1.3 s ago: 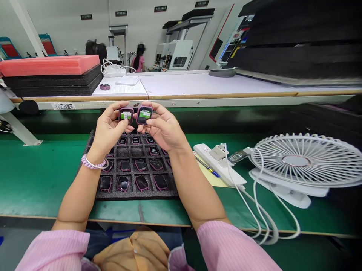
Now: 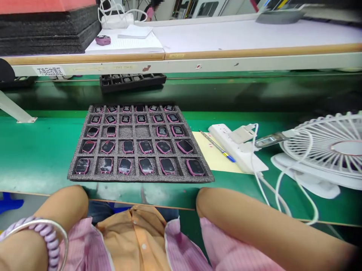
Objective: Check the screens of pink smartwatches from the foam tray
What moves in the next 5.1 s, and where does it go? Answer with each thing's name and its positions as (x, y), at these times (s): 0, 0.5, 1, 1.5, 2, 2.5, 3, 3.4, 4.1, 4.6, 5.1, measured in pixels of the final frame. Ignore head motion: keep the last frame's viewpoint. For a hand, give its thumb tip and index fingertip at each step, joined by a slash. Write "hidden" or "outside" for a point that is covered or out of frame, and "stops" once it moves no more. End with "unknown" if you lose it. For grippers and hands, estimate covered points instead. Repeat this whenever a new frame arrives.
pink smartwatch: hidden (121, 73) (128, 80) (132, 83) (131, 86) (131, 86) (130, 82) (131, 81) (132, 82) (126, 83) (127, 82)
pink smartwatch: hidden (179, 63) (154, 82) (157, 85) (155, 88) (154, 88) (156, 84) (156, 83) (158, 83) (155, 87) (152, 86)

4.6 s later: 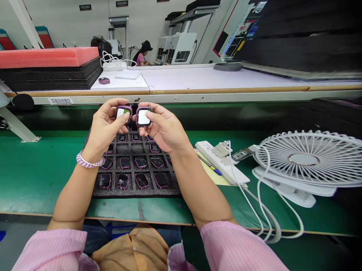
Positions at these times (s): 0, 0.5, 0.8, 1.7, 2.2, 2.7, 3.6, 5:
pink smartwatch: (124, 114) (124, 113) (125, 112) (127, 111) (129, 112) (130, 118) (130, 113) (125, 147)
pink smartwatch: (144, 117) (142, 116) (141, 115) (143, 116) (145, 115) (147, 120) (146, 116) (140, 143)
left hand: (135, 115)/(127, 103) (136, 117)/(127, 98) (136, 119)/(127, 95) (132, 118)/(128, 96) (133, 122)/(130, 96) (134, 110)/(132, 106) (136, 121)/(132, 97) (126, 152)/(127, 142)
right hand: (142, 112)/(138, 106) (140, 119)/(137, 105) (138, 125)/(137, 104) (137, 124)/(139, 106) (137, 125)/(140, 105) (144, 108)/(143, 111) (137, 124)/(142, 106) (139, 148)/(135, 139)

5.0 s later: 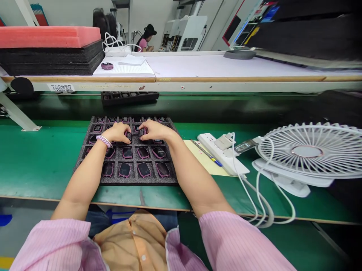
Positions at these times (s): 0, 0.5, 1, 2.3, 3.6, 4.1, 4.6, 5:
pink smartwatch: (92, 139) hidden hidden (121, 100) stops
pink smartwatch: hidden (110, 140) (112, 135) (140, 101) (147, 99) (147, 100) (146, 100) (144, 101)
left hand: (129, 142)/(129, 133) (107, 131)/(105, 126) (102, 138)/(96, 134) (129, 104)/(124, 91) (133, 106)/(129, 89) (133, 106)/(130, 89) (136, 105)/(130, 89) (138, 102)/(130, 89)
right hand: (141, 138)/(137, 130) (131, 137)/(127, 132) (107, 143)/(111, 139) (142, 104)/(135, 93) (151, 103)/(145, 88) (153, 103)/(145, 89) (152, 104)/(146, 89) (151, 105)/(143, 89)

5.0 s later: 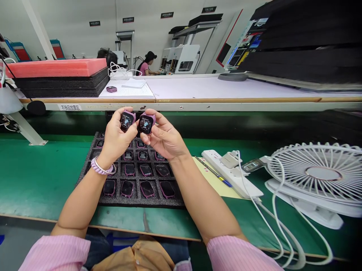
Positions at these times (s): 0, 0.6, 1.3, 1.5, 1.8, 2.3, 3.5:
pink smartwatch: (127, 120) (127, 121) (129, 120) (130, 122) (132, 120) (132, 120) (136, 122)
left hand: (139, 123)/(133, 111) (137, 124)/(132, 109) (129, 111)/(129, 113) (131, 117)/(130, 111) (134, 125)/(132, 113) (135, 125)/(133, 112) (135, 121)/(137, 113)
right hand: (151, 128)/(144, 112) (151, 125)/(145, 110) (149, 115)/(144, 116) (148, 119)/(145, 113) (147, 126)/(145, 111) (146, 123)/(145, 111) (151, 117)/(148, 113)

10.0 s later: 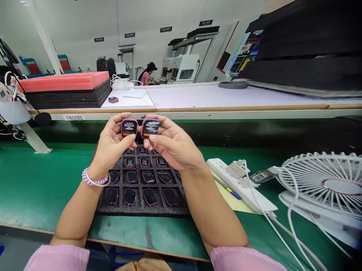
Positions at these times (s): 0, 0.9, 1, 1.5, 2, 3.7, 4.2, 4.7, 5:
pink smartwatch: (130, 129) (134, 130) (134, 131) (126, 113) (111, 78) (106, 105) (102, 137) (100, 149) (100, 153)
pink smartwatch: (150, 128) (152, 129) (152, 130) (145, 113) (137, 74) (141, 103) (131, 125) (125, 139) (117, 157)
left hand: (141, 135)/(130, 115) (134, 134)/(134, 117) (135, 135)/(134, 117) (128, 122)/(126, 98) (126, 90)/(110, 54) (109, 105)/(104, 80) unknown
right hand: (147, 138)/(146, 119) (145, 136)/(148, 119) (145, 136)/(148, 119) (148, 102)/(142, 101) (133, 89)/(132, 56) (144, 99)/(138, 83) unknown

